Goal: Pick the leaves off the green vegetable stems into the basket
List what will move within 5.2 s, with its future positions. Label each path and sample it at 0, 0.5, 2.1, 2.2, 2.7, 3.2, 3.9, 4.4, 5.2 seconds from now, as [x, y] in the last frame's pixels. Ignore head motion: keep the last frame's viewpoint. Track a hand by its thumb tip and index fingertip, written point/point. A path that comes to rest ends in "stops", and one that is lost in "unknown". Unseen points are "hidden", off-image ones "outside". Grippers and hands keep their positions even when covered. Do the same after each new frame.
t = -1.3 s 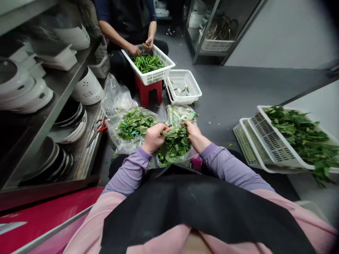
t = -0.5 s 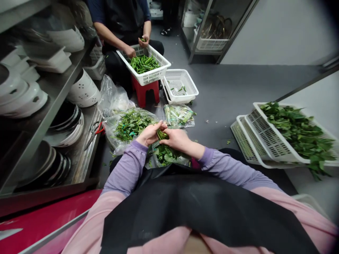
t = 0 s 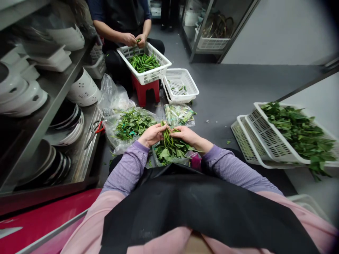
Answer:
bunch of leafy green stems: [169, 140] [167, 140] [172, 131] [187, 134] [161, 137] [165, 137] [166, 136] [181, 138] [176, 144]
left hand: [206, 126]/[205, 127] [202, 124]/[201, 124] [190, 117]/[188, 121] [180, 117]/[176, 117] [193, 116]/[195, 121] [203, 123]/[202, 125] [206, 124]/[206, 126] [194, 122]/[196, 121] [205, 124]/[204, 127]
right hand: [207, 134]/[206, 134] [209, 131]/[209, 133] [220, 120]/[217, 122] [225, 116]/[221, 120] [206, 133]/[207, 132] [204, 132]/[204, 131] [208, 130]/[207, 130] [219, 123]/[219, 124] [215, 135]/[216, 137]

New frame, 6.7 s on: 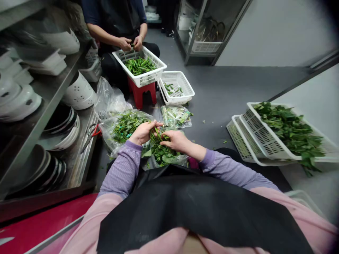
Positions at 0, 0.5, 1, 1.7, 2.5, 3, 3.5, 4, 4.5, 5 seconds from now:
bunch of leafy green stems: [160, 143] [171, 142] [173, 143] [168, 143] [174, 134] [156, 132] [161, 142] [170, 143] [169, 140] [186, 132]
left hand: [195, 120]/[199, 124] [200, 123]/[199, 131] [209, 136]/[204, 138] [197, 125]/[195, 133] [194, 126]/[190, 133] [178, 116]/[187, 122] [197, 121]/[204, 126] [202, 126]/[197, 137] [202, 127]/[198, 135] [194, 119]/[194, 132]
right hand: [199, 142]/[199, 139] [209, 136]/[207, 139] [212, 132]/[214, 135] [209, 135]/[207, 135] [221, 124]/[220, 126] [214, 135]/[214, 138] [197, 138]/[197, 135] [206, 139]/[205, 141] [208, 131]/[209, 133] [228, 120]/[225, 122]

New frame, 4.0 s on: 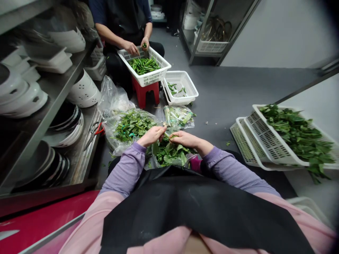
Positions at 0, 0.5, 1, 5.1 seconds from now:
bunch of leafy green stems: [173, 143] [172, 139] [188, 132] hidden
left hand: [205, 126]/[199, 137] [206, 127]/[201, 135] [197, 119]/[197, 132] unknown
right hand: [208, 140]/[207, 142] [211, 131]/[212, 134] [231, 121]/[228, 123] [248, 140]/[244, 139]

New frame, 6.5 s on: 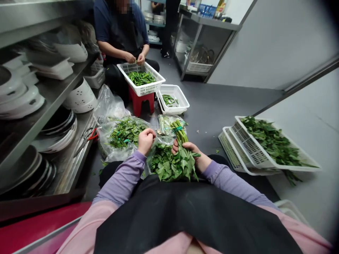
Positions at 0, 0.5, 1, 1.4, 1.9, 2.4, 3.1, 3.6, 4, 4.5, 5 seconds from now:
large bundle of leafy greens: [181, 154] [183, 158] [188, 148] [191, 148] [192, 145] [194, 148] [196, 156] [192, 163] [194, 157] [189, 148] [187, 140]
teal tie band: [178, 129] [181, 135] [167, 138] [176, 136] [180, 135] [182, 138] [183, 142] [180, 152] [185, 145] [179, 139] [132, 124]
left hand: [191, 135]/[194, 135] [209, 136]/[208, 134] [199, 134]/[198, 133] [197, 132]/[194, 131] [204, 134]/[202, 134] [202, 130]/[200, 130] [212, 143]/[212, 138] [186, 124]/[188, 123] [219, 152]/[221, 145] [207, 140]/[207, 137] [174, 129]/[175, 127]
right hand: [220, 144]/[214, 146] [222, 145]/[217, 149] [219, 146]/[217, 143] [225, 149]/[221, 146] [227, 151]/[222, 146] [229, 153]/[226, 150] [231, 159]/[225, 154] [231, 166]/[229, 163] [232, 160]/[226, 155] [226, 154]/[225, 150] [224, 143]/[223, 140]

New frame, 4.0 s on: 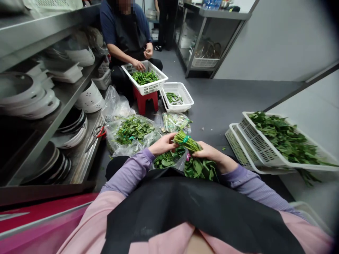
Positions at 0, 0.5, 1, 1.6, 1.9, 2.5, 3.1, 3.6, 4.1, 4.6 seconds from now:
large bundle of leafy greens: [193, 152] [189, 144] [188, 136] [179, 146] [169, 147] [159, 140] [161, 147] [157, 141] [152, 137] [159, 141]
teal tie band: [185, 140] [178, 135] [138, 123] hidden hidden hidden hidden hidden hidden hidden
left hand: [217, 146]/[219, 140] [205, 135]/[205, 132] [176, 126]/[177, 125] [206, 133]/[211, 125] [199, 126]/[199, 126] [197, 125]/[194, 124] [196, 125]/[196, 125] [186, 119]/[184, 120] [178, 115]/[177, 117] [193, 123]/[191, 124]
right hand: [229, 155]/[224, 150] [225, 149]/[224, 145] [223, 139]/[223, 136] [214, 141]/[207, 141] [203, 136]/[200, 130] [218, 113]/[218, 117] [205, 134]/[206, 137] [208, 121]/[209, 124] [196, 127]/[194, 128] [201, 129]/[202, 132]

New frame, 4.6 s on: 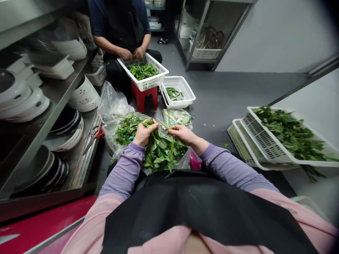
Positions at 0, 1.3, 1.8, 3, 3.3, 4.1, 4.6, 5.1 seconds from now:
large bundle of leafy greens: [159, 145] [159, 143] [141, 134] [158, 149] stops
left hand: [197, 124]/[194, 125] [197, 125]/[195, 123] [172, 114]/[169, 114] [196, 125]/[194, 124] [198, 126]/[197, 122] [195, 125]/[194, 124] [198, 126]/[195, 126] [194, 122]/[191, 123]
right hand: [204, 129]/[205, 132] [210, 135]/[210, 137] [217, 132]/[218, 135] [207, 126]/[209, 130] [205, 131]/[207, 132] [210, 127]/[210, 128] [204, 133]/[205, 134] [215, 126]/[216, 128]

